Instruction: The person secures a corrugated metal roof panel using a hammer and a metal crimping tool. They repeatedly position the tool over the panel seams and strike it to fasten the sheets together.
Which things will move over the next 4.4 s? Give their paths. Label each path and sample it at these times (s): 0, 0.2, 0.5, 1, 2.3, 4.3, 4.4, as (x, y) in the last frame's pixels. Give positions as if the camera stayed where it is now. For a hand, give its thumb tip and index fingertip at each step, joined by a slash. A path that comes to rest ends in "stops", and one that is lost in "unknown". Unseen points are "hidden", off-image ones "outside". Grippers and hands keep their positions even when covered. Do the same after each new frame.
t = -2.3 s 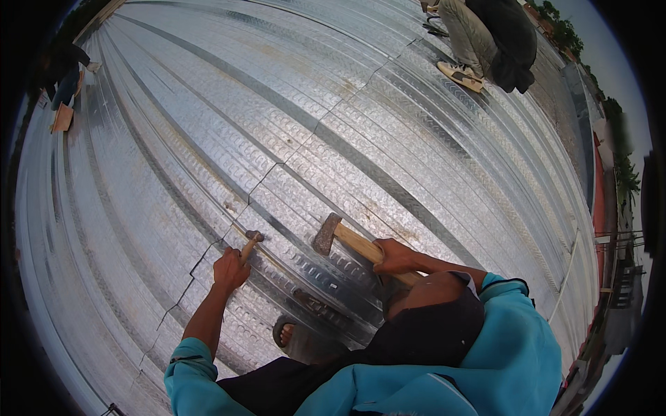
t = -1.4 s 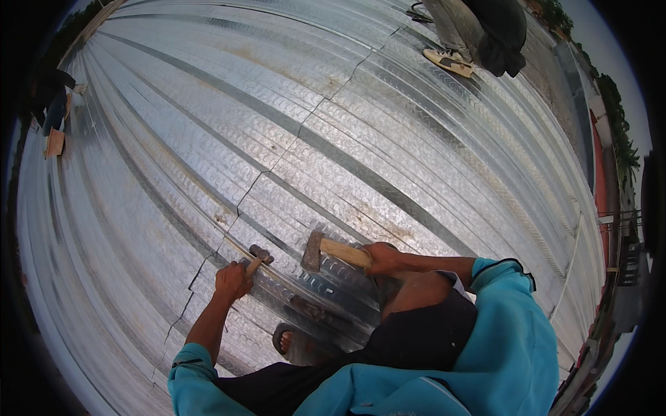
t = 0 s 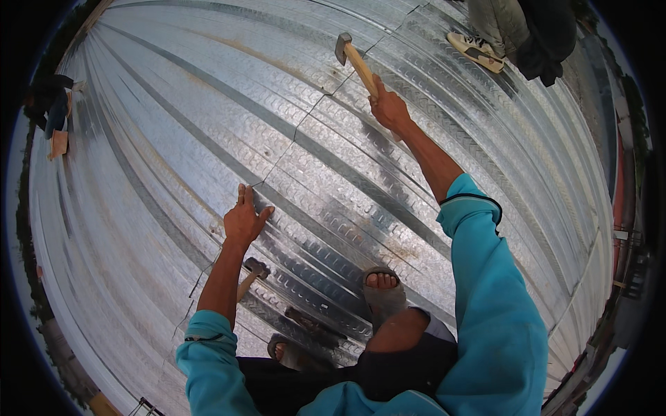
wooden-handled hatchet: (360, 68) (367, 74) (377, 101) (363, 237) (358, 226) stops
small wooden-handled hammer: (246, 285) (246, 285) (246, 285) (256, 291) (256, 341) hidden hidden
dark metal pincers: (312, 326) (312, 326) (312, 326) (312, 326) (300, 326) (313, 72) (312, 72)
left hand: (272, 208)/(248, 186) (275, 213)/(253, 190) (244, 235)/(234, 220) (246, 317)/(239, 310) (246, 313)/(243, 307) (232, 174)/(230, 161) (232, 174)/(230, 161)
right hand: (373, 99)/(377, 78) (380, 101)/(384, 79) (363, 148)/(371, 132) (355, 299)/(357, 285) (304, 337)/(298, 327) (321, 66)/(311, 65) (320, 65)/(309, 64)

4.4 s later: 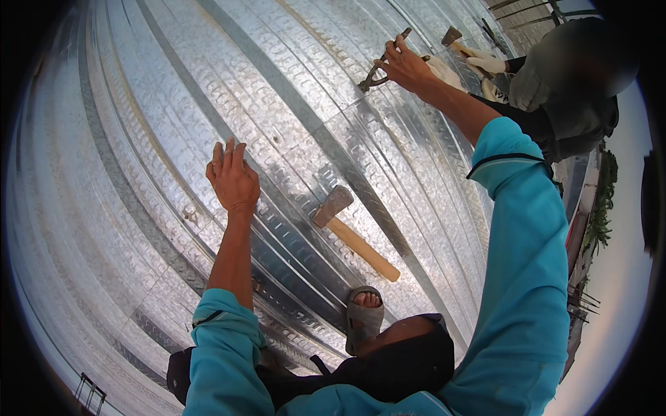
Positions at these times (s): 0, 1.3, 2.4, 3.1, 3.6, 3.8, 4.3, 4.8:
dark metal pincers: (381, 68) (383, 68) (378, 60) (412, 183) (414, 197) stops
left hand: (240, 163)/(241, 144) (242, 156)/(244, 138) (236, 156)/(238, 139) (245, 159)/(247, 143) (249, 160)/(251, 143) (235, 170)/(236, 150) (246, 179)/(249, 164) (311, 213)/(312, 204)
right hand: (396, 67)/(382, 58) (394, 63)/(393, 58) (391, 57)/(392, 55) (423, 199)/(426, 203) (433, 179)/(440, 165) (479, 84)/(480, 76) (510, 99)/(509, 94) (527, 121)/(526, 126)

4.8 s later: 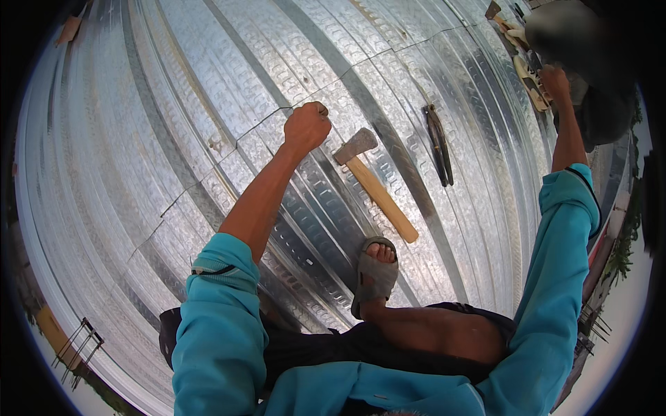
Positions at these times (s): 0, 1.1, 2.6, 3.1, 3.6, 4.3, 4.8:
wooden-handled hatchet: (376, 189) (377, 189) (335, 141) (337, 148) (341, 148) (343, 159) (355, 162)
hooked steel pry bar: hidden (507, 31) (293, 69) (276, 69) (284, 74) (297, 79) (293, 91)
left hand: (322, 118)/(324, 114) (399, 201)/(379, 207) (327, 158)/(327, 166) (326, 169)/(325, 176) (333, 171)/(330, 176) (353, 199)/(345, 205) (277, 154)/(283, 147)
right hand: (541, 70)/(541, 75) (544, 51)/(558, 49) (291, 80)/(297, 73) (276, 80)/(284, 72) (281, 81)/(280, 68) (283, 55)/(284, 52) (278, 60)/(287, 49)

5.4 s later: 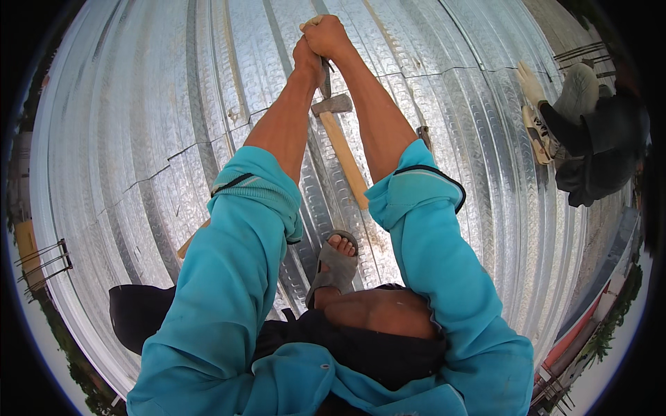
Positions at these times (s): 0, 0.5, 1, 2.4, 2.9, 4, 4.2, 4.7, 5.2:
wooden-handled hatchet: (341, 150) (341, 150) (348, 161) (330, 132) (323, 122) (341, 151) (341, 151) (322, 124) (324, 119)
hooked steel pry bar: (325, 68) (314, 56) (359, 160) (305, 46) (307, 35) (324, 86) (307, 71) (322, 53) (329, 50)
left hand: (310, 29)/(319, 35) (323, 63)/(336, 67) (331, 137)/(331, 134) (328, 134)/(315, 138) (319, 118)/(304, 115) (316, 67)/(329, 69) (322, 75)/(320, 70) (341, 138)/(322, 135) (343, 138)/(324, 132)
right hand: (300, 27)/(305, 29) (316, 55)/(324, 58) (376, 178)/(383, 167) (308, 33)/(313, 33) (307, 24)/(312, 25) (316, 62)/(323, 66) (304, 68)/(318, 74) (326, 32)/(332, 33) (336, 31)/(339, 34)

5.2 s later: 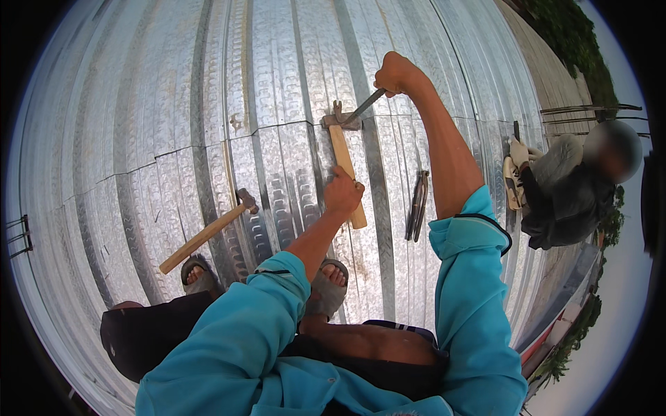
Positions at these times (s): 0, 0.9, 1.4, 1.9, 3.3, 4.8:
wooden-handled hatchet: (343, 163) (346, 179) stops
hooked steel pry bar: (371, 99) (363, 156) (373, 187) (388, 206) (191, 140) (184, 126)
left hand: (357, 184)/(338, 175) (372, 160)/(373, 166) (331, 118)/(335, 130) (338, 168)/(342, 176) (206, 148)/(210, 145) (204, 125)/(207, 124)
right hand: (385, 82)/(384, 85) (371, 174)/(372, 176) (391, 218)/(397, 212) (407, 240)/(407, 238) (159, 114)/(167, 123) (149, 111)/(155, 115)

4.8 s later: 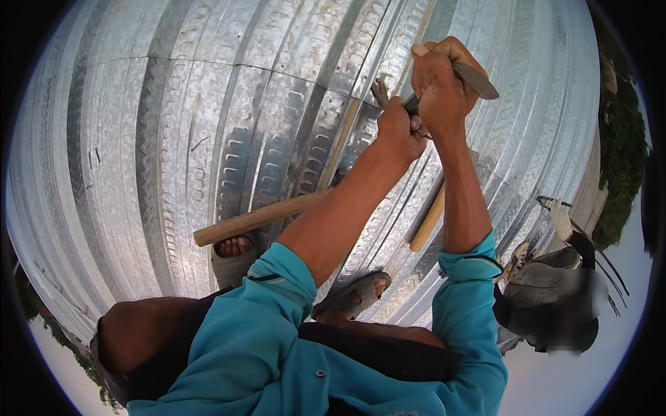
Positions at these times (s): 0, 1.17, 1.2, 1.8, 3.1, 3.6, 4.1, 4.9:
wooden-handled hatchet: (431, 216) (431, 216) (431, 216) (431, 216) (464, 232) (466, 269) (406, 226) (454, 202)
hooked steel pry bar: (413, 103) (409, 104) (406, 105) (441, 111) (481, 149) (460, 156) (461, 150) (464, 149)
left hand: (403, 97)/(412, 105) (399, 112)/(404, 110) (399, 112)/(403, 110) (420, 103)/(425, 109) (516, 140)/(506, 118) (500, 147)/(492, 129) (500, 143)/(495, 123) (499, 143)/(492, 124)
right hand: (419, 44)/(433, 73) (439, 43)/(436, 63) (441, 45)/(437, 65) (488, 67)/(484, 90) (465, 208)/(478, 204) (451, 267)/(458, 255) (392, 230)/(403, 216) (457, 185)/(462, 180)

